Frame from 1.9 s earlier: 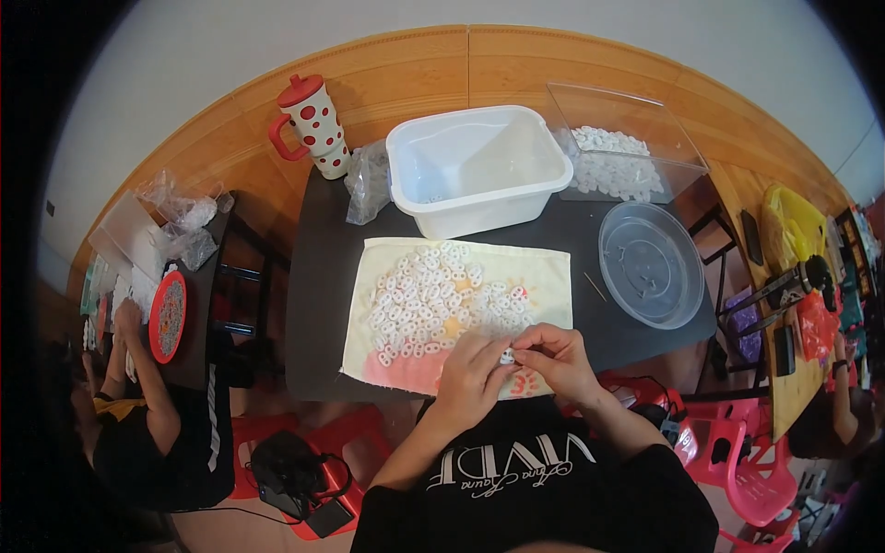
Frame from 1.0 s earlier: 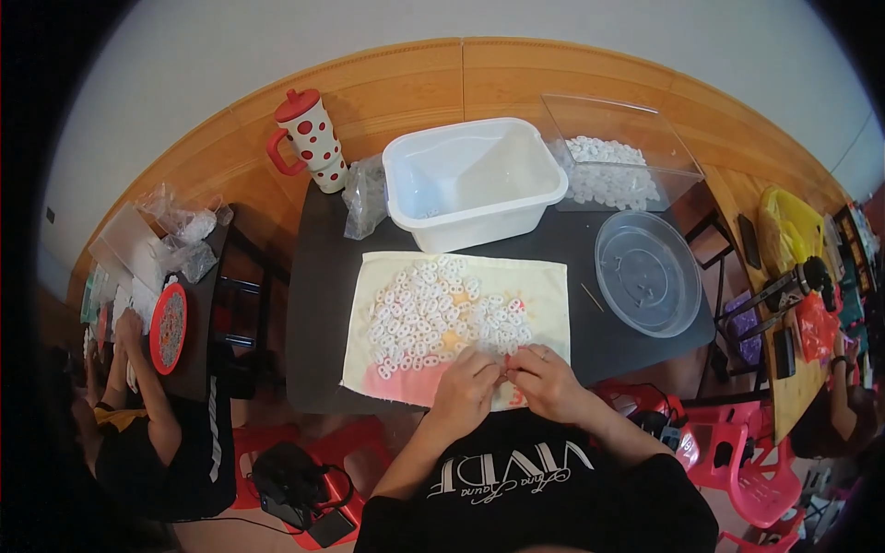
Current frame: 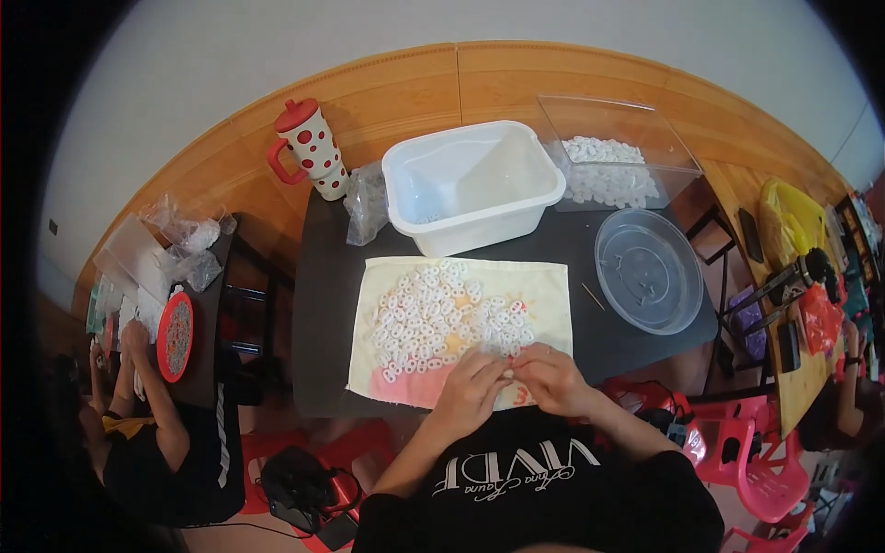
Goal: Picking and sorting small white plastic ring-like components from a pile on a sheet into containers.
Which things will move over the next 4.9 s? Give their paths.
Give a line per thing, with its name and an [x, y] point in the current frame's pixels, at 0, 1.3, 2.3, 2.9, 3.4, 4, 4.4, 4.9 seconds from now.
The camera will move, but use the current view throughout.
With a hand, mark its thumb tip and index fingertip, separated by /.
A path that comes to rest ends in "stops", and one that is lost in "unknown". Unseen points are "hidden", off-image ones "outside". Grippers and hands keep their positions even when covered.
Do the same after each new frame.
right hand: [524, 380]/[518, 374] [531, 319]/[525, 310] [523, 356]/[521, 345] [631, 277]/[631, 273] [619, 281]/[616, 276] [518, 349]/[513, 346] [512, 351]/[510, 349] [507, 351]/[508, 350]

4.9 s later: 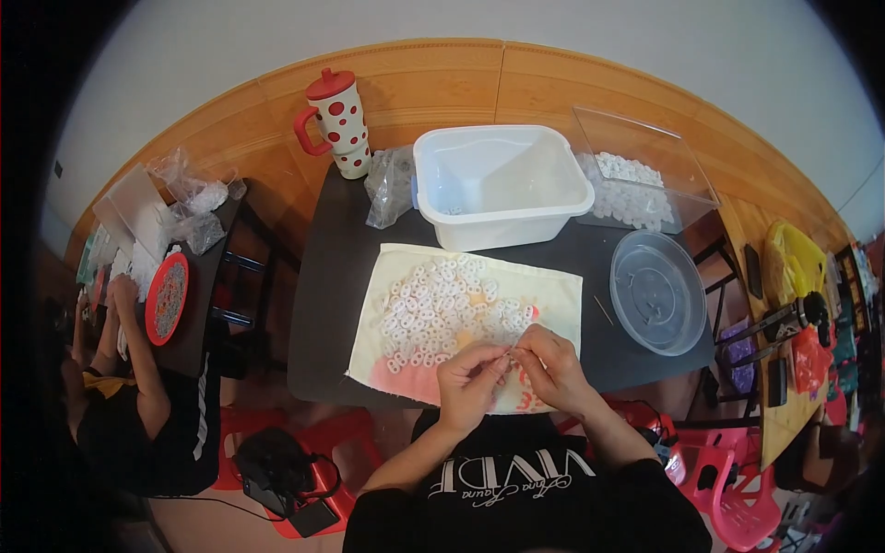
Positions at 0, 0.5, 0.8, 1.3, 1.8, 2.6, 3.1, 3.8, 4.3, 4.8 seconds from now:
small white plastic ring: hidden hidden hidden hidden hidden [518, 346] [513, 353] [514, 358] [510, 363] [505, 368]
left hand: [504, 361]/[507, 348] [494, 360]/[497, 348] [493, 362]/[496, 351] [494, 362]/[497, 349] [493, 363]/[497, 351] [505, 373]/[508, 349] [505, 372]/[507, 345] [508, 371]/[511, 349] [503, 371]/[508, 351] [495, 379]/[505, 364]
right hand: [518, 354]/[519, 353] [553, 364]/[551, 360] [552, 370]/[541, 360] [543, 371]/[533, 358] [545, 369]/[531, 360] [526, 350]/[525, 342] [522, 358]/[521, 351] [524, 367]/[524, 358] [523, 371]/[520, 364] [521, 380]/[514, 374]

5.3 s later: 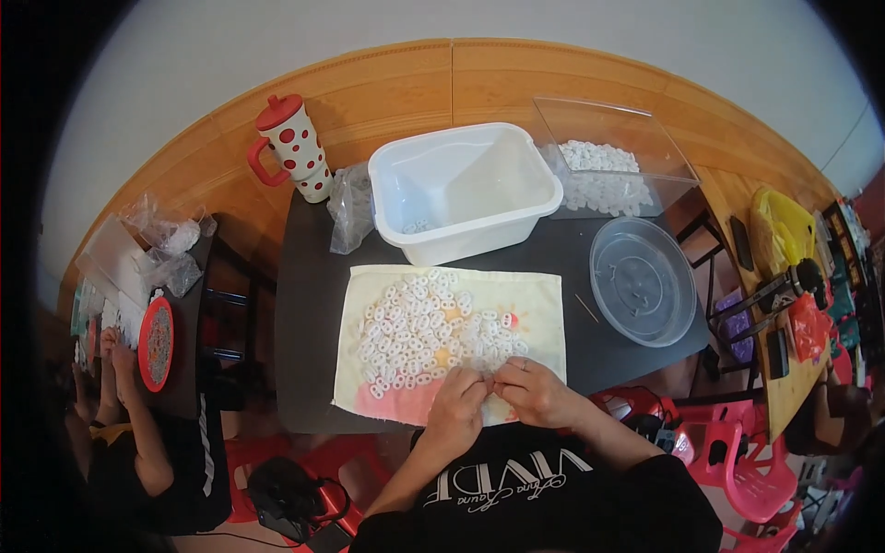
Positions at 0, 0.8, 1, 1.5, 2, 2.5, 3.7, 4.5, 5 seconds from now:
left hand: [480, 399]/[489, 387] [479, 395]/[487, 383] [476, 394]/[483, 386] [474, 402]/[482, 396] [486, 393]/[488, 378] [479, 396]/[489, 379] [370, 312]/[367, 291] [503, 387]/[509, 371] [504, 378]/[507, 369]
right hand: [511, 405]/[501, 394] [506, 395]/[502, 387] [504, 406]/[505, 383] [506, 409]/[500, 392] [505, 391]/[502, 382] [499, 387]/[499, 389] [536, 299]/[518, 283] [533, 369]/[529, 363] [611, 295]/[610, 291]

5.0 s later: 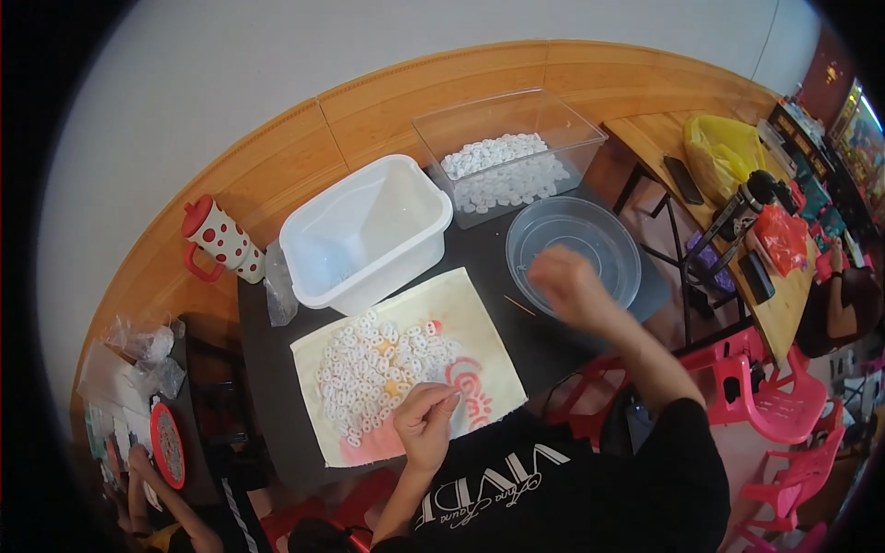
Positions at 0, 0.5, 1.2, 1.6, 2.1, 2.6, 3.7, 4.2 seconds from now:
left hand: [457, 397]/[455, 388] [459, 396]/[456, 387] [456, 392]/[450, 376] [455, 396]/[445, 374] [454, 395]/[446, 375] [454, 395]/[447, 374] [450, 394]/[442, 380] [440, 393]/[433, 380]
right hand: [541, 285]/[538, 282] [546, 283]/[542, 279] [459, 378]/[452, 373] [461, 385]/[453, 381] [460, 384]/[454, 380] [461, 384]/[455, 381] [470, 354]/[461, 349] [472, 366]/[460, 358]

